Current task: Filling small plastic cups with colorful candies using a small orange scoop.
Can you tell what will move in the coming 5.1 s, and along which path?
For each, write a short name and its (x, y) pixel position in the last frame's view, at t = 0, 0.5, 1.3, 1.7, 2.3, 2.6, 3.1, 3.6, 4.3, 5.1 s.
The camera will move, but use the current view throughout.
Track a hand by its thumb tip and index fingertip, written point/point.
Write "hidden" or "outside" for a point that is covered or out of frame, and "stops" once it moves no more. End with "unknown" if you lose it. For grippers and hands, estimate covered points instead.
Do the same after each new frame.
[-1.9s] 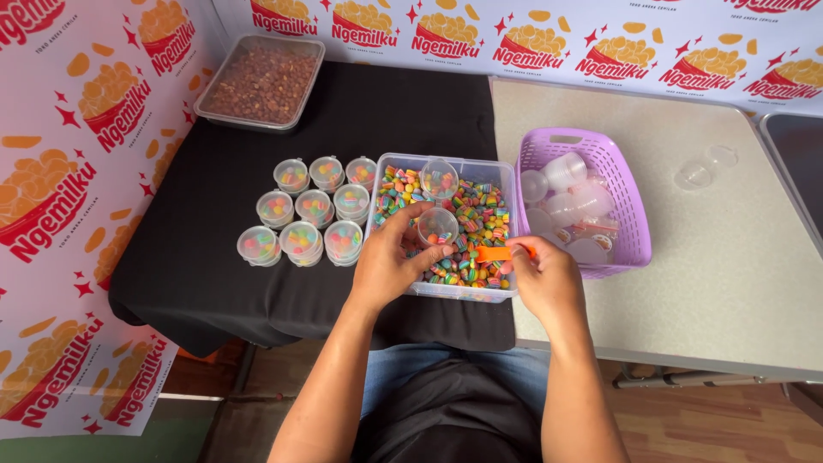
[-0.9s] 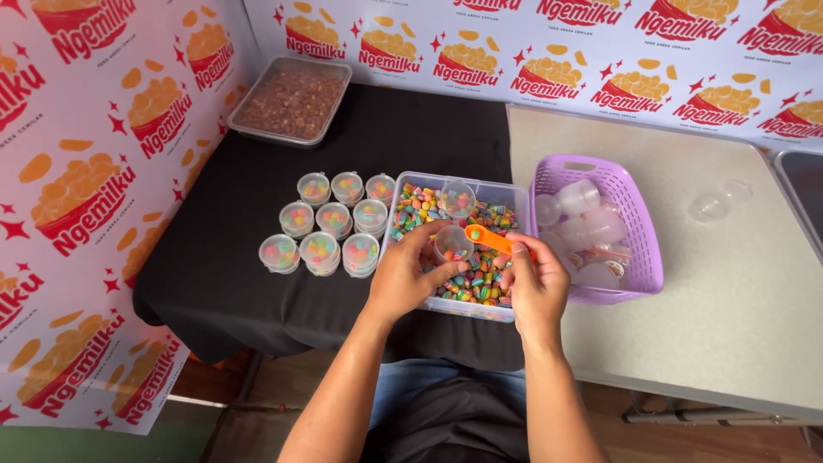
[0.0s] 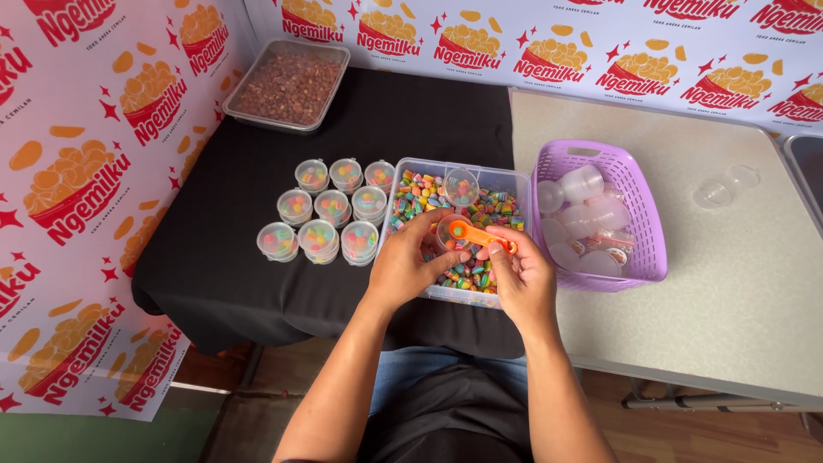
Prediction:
small orange scoop: (477, 235) (472, 237) (467, 239) (463, 239) (501, 222) (499, 228) (484, 233) (484, 232) (479, 239) (492, 235)
clear plastic cup with hinged lid: (453, 233) (454, 233) (453, 233) (454, 234) (446, 222) stops
left hand: (468, 258)/(452, 210) (467, 259)/(452, 210) (467, 260)/(452, 211) (467, 260)/(452, 210) (460, 247)/(440, 203) (453, 239)/(429, 196) (457, 245)/(432, 199) stops
right hand: (494, 247)/(490, 228) (486, 251)/(481, 231) (484, 254)/(476, 237) (481, 255)/(471, 245) (521, 244)/(518, 225) (503, 242)/(500, 226) (495, 239)/(489, 229) (496, 236)/(489, 226) (494, 236)/(482, 233) (521, 232)/(504, 225)

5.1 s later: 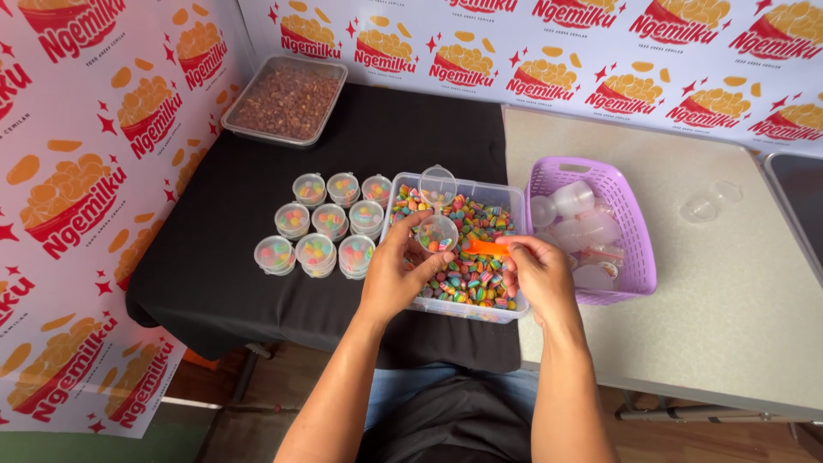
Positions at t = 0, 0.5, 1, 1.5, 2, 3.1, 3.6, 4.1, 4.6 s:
small orange scoop: (486, 248) (493, 241) (471, 238) (462, 244) (458, 245) (495, 199) (480, 200) stops
left hand: (452, 261)/(428, 215) (453, 262)/(431, 216) (457, 269)/(440, 221) (458, 268)/(441, 220) (459, 269)/(441, 220) (443, 247)/(418, 204) stops
right hand: (514, 245)/(498, 238) (526, 242)/(511, 232) (503, 242)/(488, 232) (485, 248)/(470, 238) (478, 253)/(464, 239) (507, 205)/(496, 192) (496, 200)/(479, 195) stops

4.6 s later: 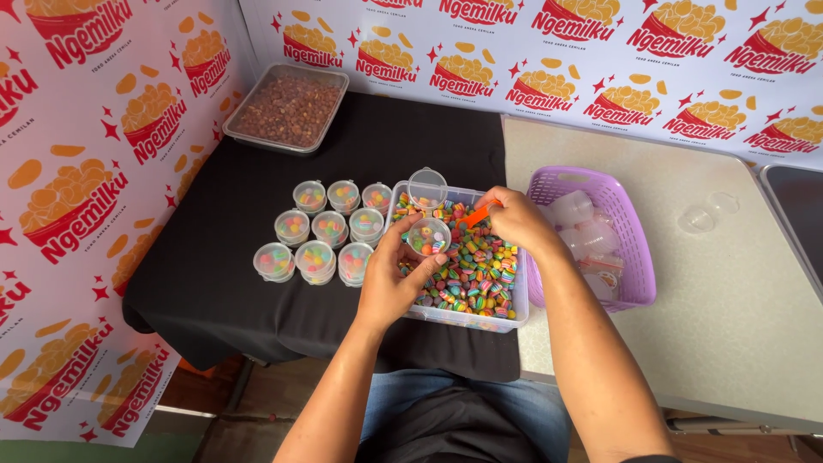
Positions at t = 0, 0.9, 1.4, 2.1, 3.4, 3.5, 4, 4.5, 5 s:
small orange scoop: (477, 216) (474, 216) (482, 244) (469, 253) (462, 256) (462, 256) (478, 243) (473, 264) (485, 275)
clear plastic cup with hinged lid: (428, 238) (429, 240) (436, 247) (445, 256) (447, 258) (446, 258) (442, 253) (441, 252) (452, 257)
left hand: (443, 259)/(417, 214) (449, 262)/(421, 215) (453, 269)/(431, 227) (461, 278)/(444, 232) (460, 282)/(443, 237) (460, 282)/(443, 237) (457, 273)/(437, 229) (461, 274)/(438, 228) (462, 282)/(441, 229)
right hand: (495, 207)/(477, 209) (498, 211)/(484, 206) (513, 246)/(498, 235) (498, 255)/(483, 246) (489, 259)/(472, 251) (488, 259)/(472, 252) (505, 260)/(491, 244) (490, 270)/(482, 233) (481, 283)/(487, 237)

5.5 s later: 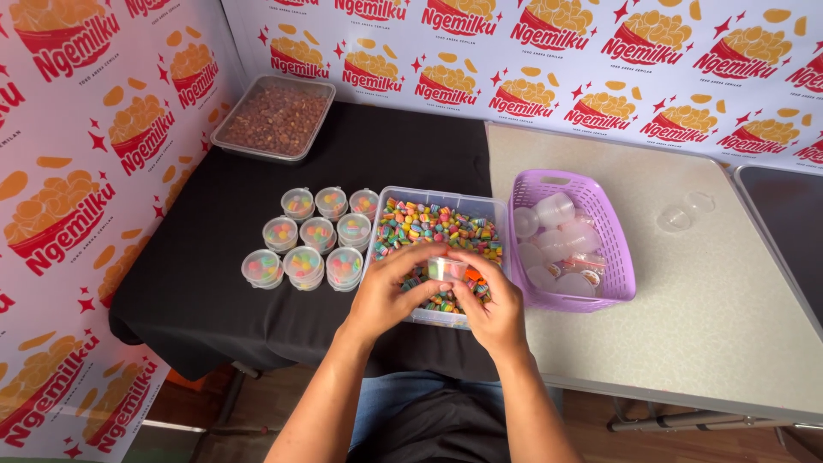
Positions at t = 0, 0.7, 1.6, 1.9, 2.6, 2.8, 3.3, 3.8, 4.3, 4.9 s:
small orange scoop: (472, 274) (452, 253) (453, 257) (452, 256) (447, 254) (449, 255) (452, 258) (462, 262) stops
clear plastic cup with hinged lid: (446, 270) (456, 285) (420, 261) (334, 195) (362, 194) stops
left hand: (449, 288)/(447, 247) (448, 294)/(452, 270) (435, 278)/(427, 257) (348, 206)/(338, 187) (356, 208)/(363, 195) (348, 205)/(363, 196) (404, 228)/(413, 209) (437, 274)/(443, 266) stops
right hand: (452, 278)/(456, 253) (463, 296)/(475, 272) (444, 290)/(464, 256) (447, 284)/(460, 247) (454, 284)/(461, 250) (455, 285)/(462, 251) (473, 281)/(479, 250) (548, 256)/(546, 241) (548, 266)/(539, 253) (544, 266)/(537, 257)

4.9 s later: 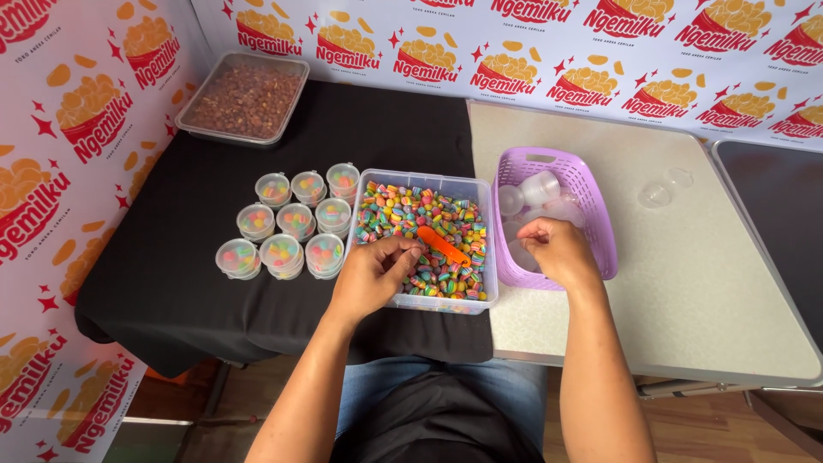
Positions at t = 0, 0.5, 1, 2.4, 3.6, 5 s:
small orange scoop: (444, 246) (444, 246) (444, 246) (444, 246) (444, 203) (431, 195)
clear plastic cup with hinged lid: (518, 234) (519, 240) (523, 240) (402, 243) (382, 228) (375, 220)
left hand: (411, 257)/(419, 252) (410, 257)/(417, 253) (410, 257)/(416, 253) (418, 269)/(400, 223) (400, 247)/(378, 206) (391, 237)/(361, 191)
right hand: (525, 247)/(518, 238) (527, 241)/(522, 233) (535, 228)/(531, 221) (487, 229)/(485, 214) (452, 205)/(447, 197) (447, 183)/(440, 188)

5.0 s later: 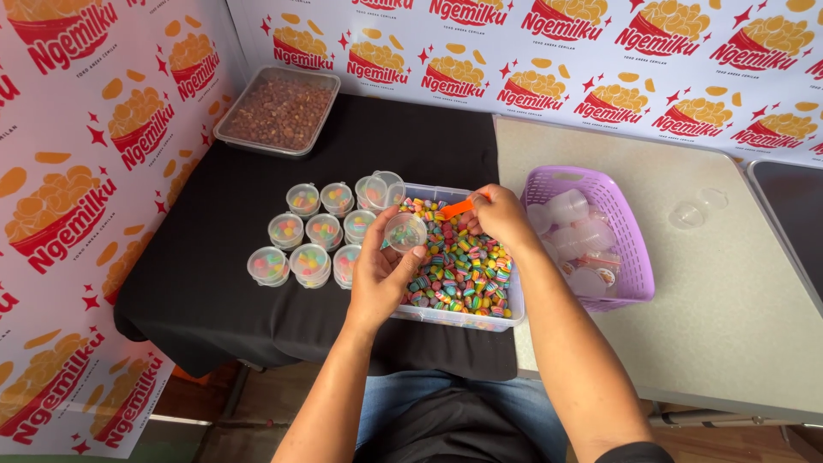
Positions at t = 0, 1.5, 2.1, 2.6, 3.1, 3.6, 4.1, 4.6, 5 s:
small orange scoop: (458, 208) (455, 214) (483, 242) (471, 256) (463, 257) (460, 260) (466, 254) (491, 246) (507, 251)
clear plastic cup with hinged lid: (405, 233) (409, 234) (430, 250) (438, 258) (438, 258) (441, 259) (442, 258) (424, 243) (424, 244)
left hand: (421, 250)/(393, 203) (426, 251)/(394, 208) (446, 278)/(421, 228) (453, 288)/(437, 238) (455, 288)/(437, 237) (452, 289)/(436, 236) (452, 288)/(437, 236) (442, 268)/(415, 221) (442, 269)/(415, 223)
right hand: (474, 197)/(466, 201) (474, 205)/(467, 202) (509, 242)/(501, 234) (492, 253)/(485, 244) (482, 253)/(476, 244) (476, 258)/(469, 248) (485, 257)/(477, 247) (510, 250)/(507, 240) (523, 252)/(517, 240)

